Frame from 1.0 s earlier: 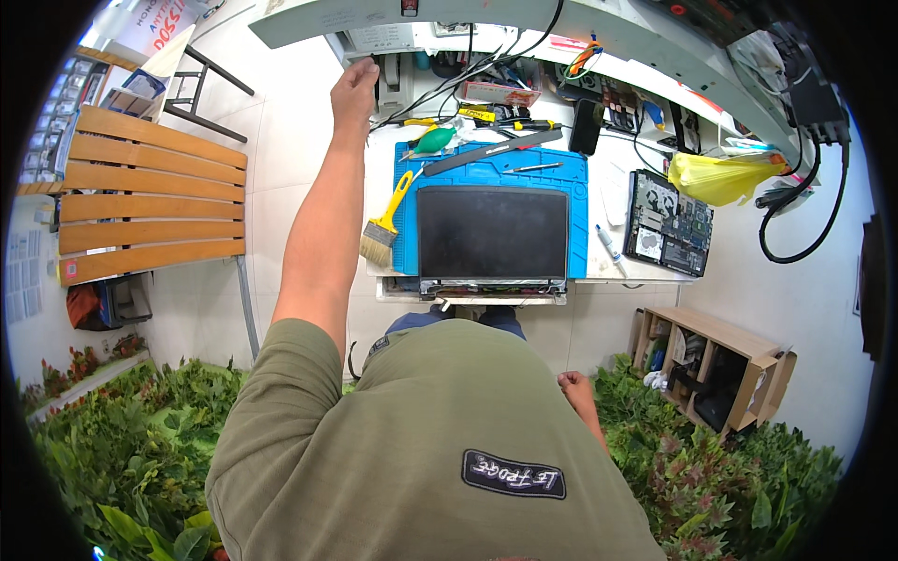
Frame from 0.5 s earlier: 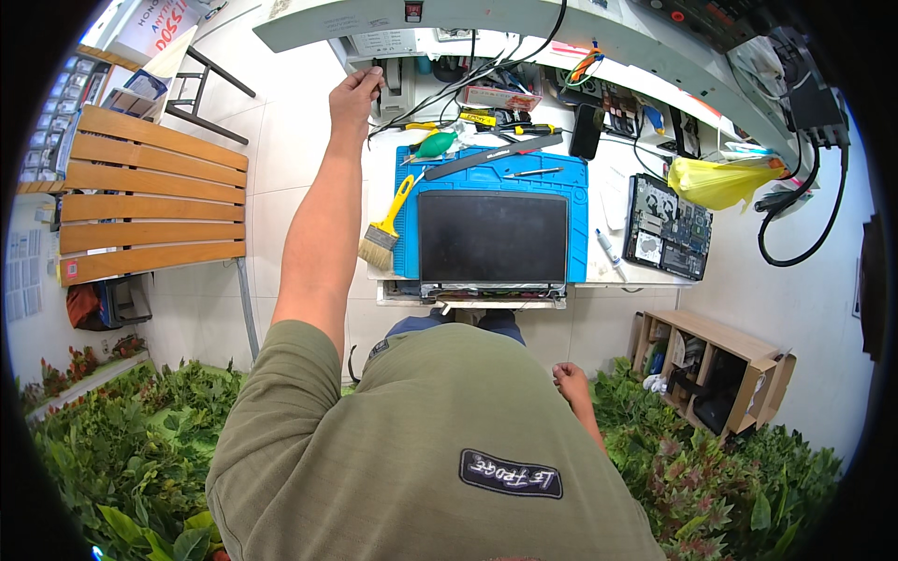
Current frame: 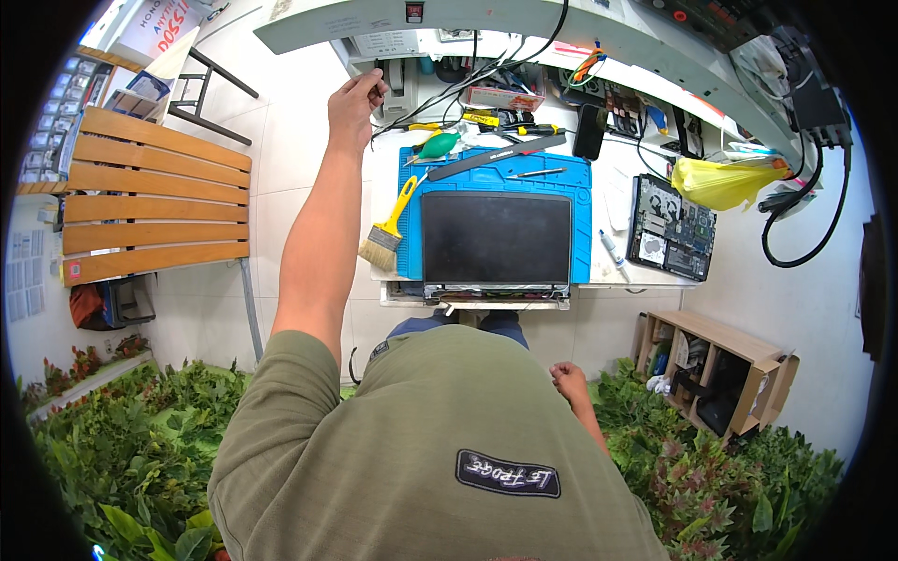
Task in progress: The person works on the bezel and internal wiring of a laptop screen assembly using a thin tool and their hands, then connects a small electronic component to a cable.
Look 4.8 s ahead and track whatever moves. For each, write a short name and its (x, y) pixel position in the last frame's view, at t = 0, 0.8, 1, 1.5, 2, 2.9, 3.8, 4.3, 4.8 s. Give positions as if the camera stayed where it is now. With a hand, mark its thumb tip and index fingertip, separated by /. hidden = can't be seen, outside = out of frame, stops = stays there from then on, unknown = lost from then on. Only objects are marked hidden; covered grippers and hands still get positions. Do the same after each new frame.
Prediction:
thin strip of clear tape: hidden (378, 90) (371, 100) (380, 86) (380, 82) (447, 184) (521, 276) (534, 252) (555, 218)
left hand: (377, 71)/(378, 76) (373, 83)/(375, 86) (371, 88)/(373, 93) (384, 90)/(388, 93) (382, 88)/(387, 88) (441, 183)/(442, 187) (521, 273)/(513, 271) (532, 243)/(525, 241) (553, 205)/(547, 204)
right hand: (550, 366)/(551, 368) (540, 328)/(544, 327) (472, 201)/(475, 195) (384, 68)/(383, 72) (381, 63)/(380, 67) (464, 168)/(453, 171) (523, 277)/(517, 277) (540, 261)/(534, 259) (557, 230)/(550, 231)

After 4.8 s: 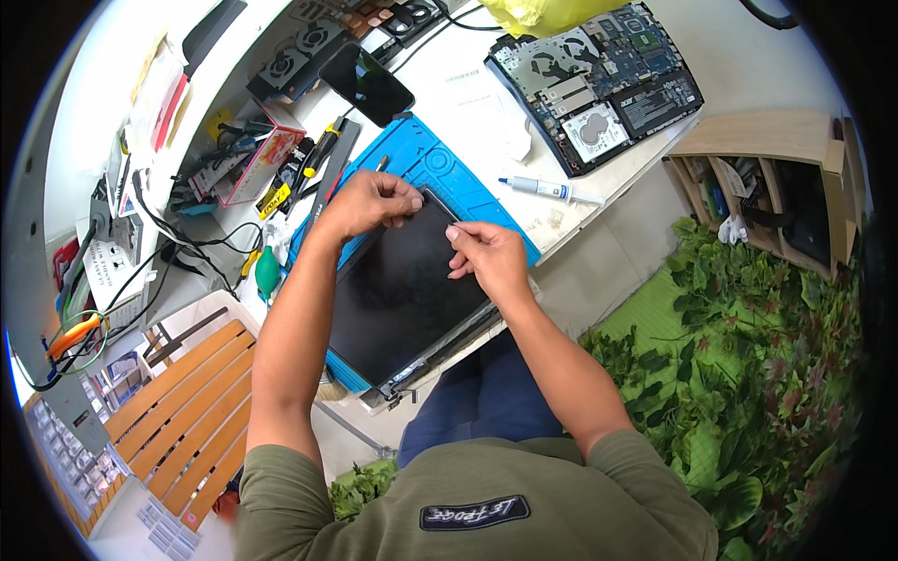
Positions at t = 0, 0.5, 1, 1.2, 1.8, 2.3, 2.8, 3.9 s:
left hand: (419, 205)/(415, 206) (423, 195)/(414, 196) (426, 191)/(418, 191) (426, 192)/(417, 192) (425, 192)/(414, 192) stops

